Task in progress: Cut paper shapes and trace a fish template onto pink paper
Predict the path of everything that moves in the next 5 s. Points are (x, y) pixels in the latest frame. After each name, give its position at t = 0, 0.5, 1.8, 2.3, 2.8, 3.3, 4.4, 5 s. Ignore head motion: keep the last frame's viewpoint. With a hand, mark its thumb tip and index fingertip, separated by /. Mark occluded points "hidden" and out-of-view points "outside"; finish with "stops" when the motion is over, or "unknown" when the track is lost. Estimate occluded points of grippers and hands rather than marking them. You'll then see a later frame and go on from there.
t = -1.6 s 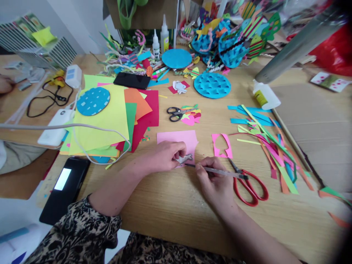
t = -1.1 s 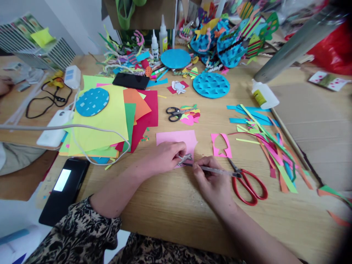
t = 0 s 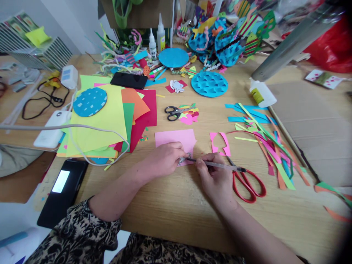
clear pen with black tip: (217, 165) (215, 175) (217, 167) (218, 166) stops
left hand: (179, 159)/(190, 161) (181, 159)/(190, 160) (187, 162)/(185, 162) stops

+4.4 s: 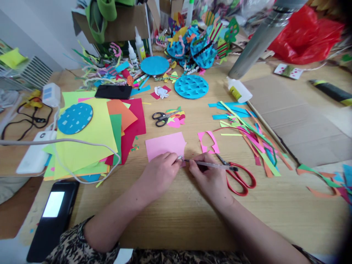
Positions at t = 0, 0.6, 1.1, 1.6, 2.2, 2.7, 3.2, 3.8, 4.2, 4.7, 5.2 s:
clear pen with black tip: (210, 164) (209, 164) (214, 168) (216, 172) (201, 170) (184, 159) (186, 160) (251, 145) (253, 126) (220, 109) (202, 125)
white paper fish template: (180, 158) (180, 158) (179, 159) (177, 162) (170, 164) (169, 163) (171, 166) (212, 140) (218, 120) (193, 110) (162, 90)
left hand: (180, 166)/(178, 166) (180, 165)/(177, 167) (181, 166)/(178, 167) (173, 163)/(182, 160) (157, 167)/(162, 160) (153, 168)/(162, 157) (150, 166)/(160, 154) (150, 162)/(159, 154) (151, 162)/(160, 155) (151, 163)/(162, 156) (154, 161)/(164, 157)
right hand: (191, 161)/(192, 165) (190, 161)/(190, 165) (193, 161)/(193, 165) (200, 157)/(195, 153) (186, 163)/(182, 157) (185, 161)/(175, 154) (188, 161)/(177, 156) (223, 147)/(222, 140) (225, 129)/(224, 120) (201, 117)/(201, 108) (163, 85)/(165, 81)

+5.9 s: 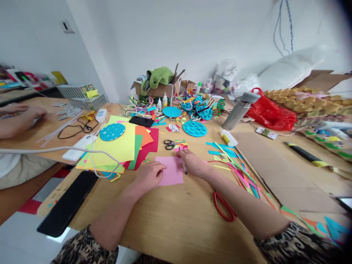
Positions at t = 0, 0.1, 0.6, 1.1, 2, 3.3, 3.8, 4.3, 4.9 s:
clear pen with black tip: (183, 164) (182, 164) (203, 166) (213, 166) (191, 164) (191, 164) (191, 164) (191, 164) hidden
light pink paper sheet: (170, 170) (170, 170) (176, 170) (174, 168) (175, 179) (165, 153) (169, 145) (172, 148) (178, 152)
large red-handled scissors: (221, 204) (221, 204) (221, 204) (221, 204) (221, 204) (230, 201) (192, 184) stops
left hand: (161, 171)/(167, 169) (161, 171)/(167, 169) (164, 161)/(160, 152) (168, 171)/(167, 168) unknown
right hand: (181, 163)/(176, 158) (182, 163)/(176, 159) (188, 166)/(189, 161) (196, 159)/(197, 157) (183, 176)/(184, 179) (229, 204)/(232, 211) (178, 182)/(185, 188) (179, 182)/(188, 194) (181, 178)/(186, 191)

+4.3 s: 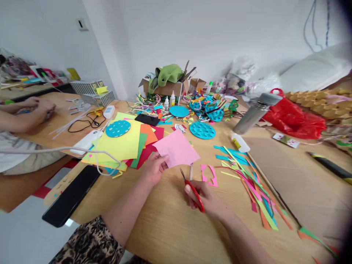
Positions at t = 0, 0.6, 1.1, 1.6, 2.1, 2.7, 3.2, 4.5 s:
light pink paper sheet: (177, 150) (182, 154) (182, 155) (184, 157) (184, 157) (185, 159) (186, 161) (185, 165)
left hand: (171, 156)/(169, 151) (177, 160)/(176, 156) (176, 161)/(175, 157) (179, 163)/(177, 159) (179, 164)/(178, 160) (181, 165)/(178, 160) (181, 166)/(180, 162) (183, 167)/(183, 169)

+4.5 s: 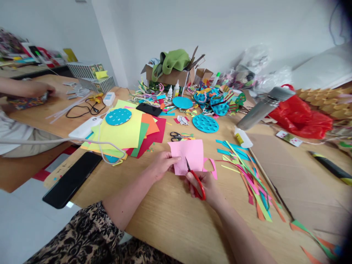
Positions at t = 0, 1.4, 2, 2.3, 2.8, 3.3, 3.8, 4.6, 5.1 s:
light pink paper sheet: (187, 156) (189, 160) (189, 162) (189, 163) (190, 160) (190, 159) (180, 156) (183, 162) (181, 162)
left hand: (185, 158)/(184, 160) (188, 163)/(186, 165) (187, 161)/(186, 162) (187, 162)/(186, 163) (180, 155)/(182, 156) (179, 154)/(182, 154) (182, 153)/(179, 158) (184, 159)/(181, 163) (185, 160)/(179, 165)
right hand: (186, 172)/(187, 186) (185, 170)/(191, 186) (185, 170)/(190, 187) (185, 171)/(191, 186) (184, 175)/(193, 182) (187, 174)/(192, 177) (183, 177)/(191, 191) (184, 179)/(194, 191) (184, 179)/(195, 189)

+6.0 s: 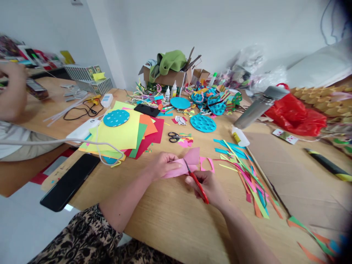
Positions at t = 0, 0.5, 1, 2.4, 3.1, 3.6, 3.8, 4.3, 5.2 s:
light pink paper sheet: (178, 167) (178, 157) (180, 156) (180, 157) stops
small light pink paper piece: hidden hidden hidden (196, 136) (186, 140) stops
large red-handled scissors: (196, 182) (202, 182) hidden (185, 211) stops
left hand: (183, 166)/(179, 169) (179, 161)/(174, 163) (171, 148)/(169, 147) (173, 135)/(173, 133) (173, 137)/(175, 135) (171, 145)/(174, 146) (168, 156)/(174, 157) stops

